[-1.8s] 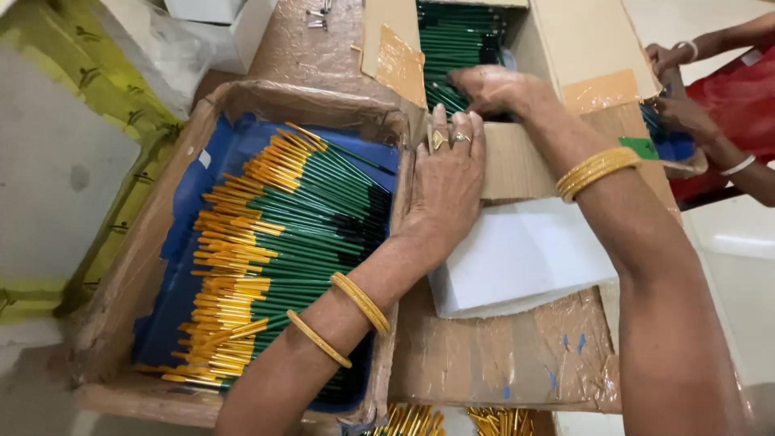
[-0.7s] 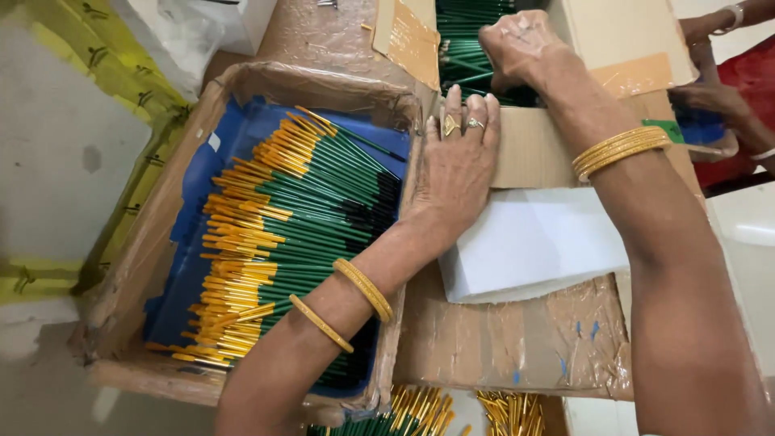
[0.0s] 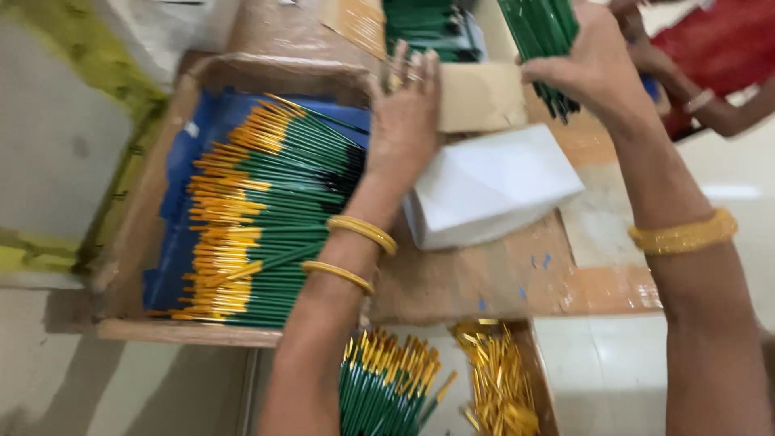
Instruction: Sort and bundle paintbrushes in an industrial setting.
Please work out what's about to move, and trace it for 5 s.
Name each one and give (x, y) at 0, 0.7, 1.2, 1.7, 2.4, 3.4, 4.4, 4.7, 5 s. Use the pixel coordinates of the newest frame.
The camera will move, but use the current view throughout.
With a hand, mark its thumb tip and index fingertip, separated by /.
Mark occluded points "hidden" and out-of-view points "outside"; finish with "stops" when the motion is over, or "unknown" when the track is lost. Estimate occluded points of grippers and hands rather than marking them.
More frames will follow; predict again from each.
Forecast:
bundle of green brush handles: (544, 51) (562, 263) (430, 424) (429, 423) (418, 430) outside outside outside outside
left hand: (430, 117)/(432, 51) (516, 374)/(520, 324) (445, 432)/(447, 408) (436, 422)/(429, 403) (431, 420)/(427, 405) outside/(444, 430) outside/(436, 413) outside/(445, 412) outside/(443, 409)
right hand: (522, 64)/(541, 43) (520, 295)/(526, 266) outside/(425, 426) outside/(433, 429) outside/(441, 433) outside outside/(444, 430) outside outside/(457, 435)

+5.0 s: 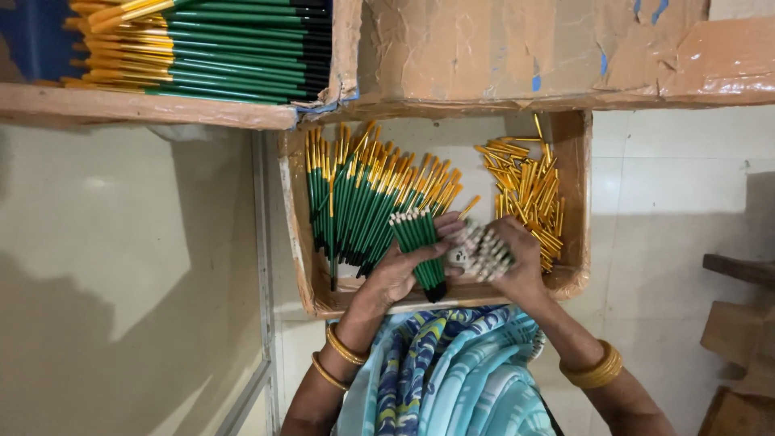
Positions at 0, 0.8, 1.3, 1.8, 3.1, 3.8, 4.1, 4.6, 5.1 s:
bundle of green brush handles: (448, 252) (447, 238) (635, 29) (627, 17) (600, 172) (702, 19) (681, 21) outside outside
left hand: (443, 250)/(453, 216) (433, 242)/(445, 223) (738, 121)/outside (769, 67)/outside (733, 158)/(736, 83) (637, 86)/(659, 38) (636, 67)/outside outside outside
right hand: (460, 265)/(468, 239) (436, 269)/(450, 226) (558, 90)/(561, 7) (526, 90)/(518, 17) (508, 226)/(488, 226) (658, 20)/outside (628, 24)/outside outside outside

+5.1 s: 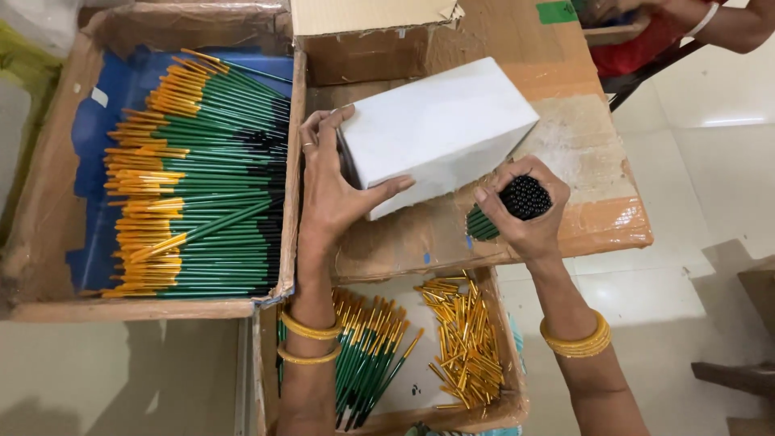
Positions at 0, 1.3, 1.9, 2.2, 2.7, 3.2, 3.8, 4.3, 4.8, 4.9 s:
bundle of green brush handles: (510, 206) (453, 102) (438, 115) (438, 118) (441, 102) (519, 79) (604, 140) (606, 132) (622, 131) (635, 119)
white cardboard box cover: (434, 136) (323, 63) (323, 73) (327, 75) (365, 66) (413, 60) (434, 100) (430, 136) (407, 113) (402, 111)
left hand: (409, 186)/(349, 108) (254, 94)/(284, 71) (256, 96)/(284, 71) (260, 98)/(284, 75) (287, 97)/(305, 87) (311, 96)/(309, 69) (407, 163)/(347, 89) (413, 186)/(373, 119) (427, 178)/(418, 136) (412, 177)/(414, 136)
right hand: (480, 190)/(498, 187) (437, 87)/(459, 84) (415, 109)/(431, 101) (411, 115)/(427, 108) (417, 91)/(434, 82) (522, 34)/(538, 24) (590, 108)/(612, 109) (588, 102)/(612, 102) (621, 88)/(639, 97) (635, 82)/(651, 95)

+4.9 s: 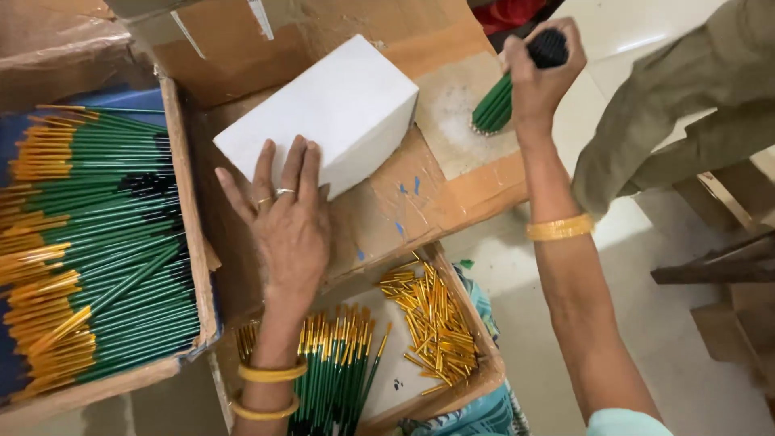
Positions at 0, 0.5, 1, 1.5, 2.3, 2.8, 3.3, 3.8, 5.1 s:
bundle of green brush handles: (518, 82) (506, 118) (534, 185) (357, 398) (356, 390) (335, 378) (336, 383) (368, 389) (327, 390)
white cardboard box cover: (320, 121) (322, 161) stops
gold brush tip: hidden hidden hidden hidden hidden (396, 305) (389, 315) (389, 332) hidden
left hand: (324, 189)/(311, 149) (475, 256)/(465, 205) (467, 280)/(464, 260) (350, 403)/(380, 372) (378, 405)/(370, 391) (361, 388)/(355, 375) (362, 399)/(362, 381) (373, 403)/(367, 385) (356, 408)/(351, 390)
right hand: (508, 47)/(526, 56) (493, 77)/(507, 83) (522, 154)/(539, 151) (369, 427)/(356, 425) (393, 300)/(388, 293) (391, 312)/(388, 309) (391, 312)/(387, 315) (384, 334)/(385, 339) (373, 326)/(374, 331)

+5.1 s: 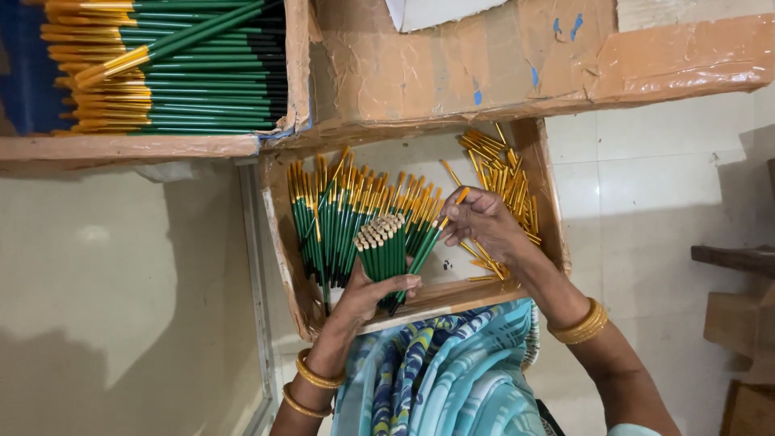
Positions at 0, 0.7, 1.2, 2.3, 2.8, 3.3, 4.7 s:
bundle of green brush handles: (384, 254) (370, 255) (372, 247) (374, 260) (368, 259) (384, 248) (377, 243)
left hand: (412, 279)/(407, 262) (394, 271)/(381, 259) (402, 267)/(400, 250) (399, 282)/(392, 274) (397, 278)/(387, 261) (415, 272)/(412, 257) (407, 263)/(400, 248)
right hand: (451, 207)/(449, 213) (462, 201)/(462, 193) (454, 195)/(449, 194) (492, 167)/(490, 150) (480, 169)/(485, 155) (468, 195)/(457, 199) (461, 168)/(461, 162)

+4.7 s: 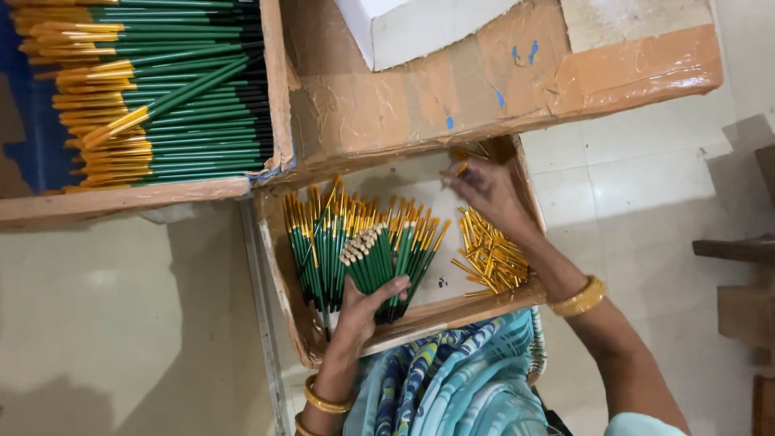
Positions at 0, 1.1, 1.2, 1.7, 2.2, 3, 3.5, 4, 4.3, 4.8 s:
bundle of green brush handles: (373, 264) (378, 277) (369, 275) (358, 274) (359, 267) (353, 271) (360, 270) (357, 268) (353, 270) (383, 272)
gold brush tip: hidden hidden hidden hidden hidden hidden hidden (486, 191) (485, 186) (473, 215)
left hand: (403, 281)/(396, 267) (399, 288)/(387, 274) (396, 290)/(388, 280) (384, 286)/(373, 269) (385, 283)/(376, 267) (380, 285)/(372, 272) (386, 286)/(374, 270) (384, 282)/(376, 269) (383, 284)/(373, 272) (414, 287)/(410, 271)
right hand: (448, 186)/(448, 180) (465, 204)/(468, 190) (474, 198)/(481, 176) (479, 192)/(479, 171) (479, 183)/(486, 171) (475, 184)/(483, 163) (474, 185)/(478, 173) (484, 202)/(487, 190) (486, 194)/(487, 191) (471, 219)/(465, 219)

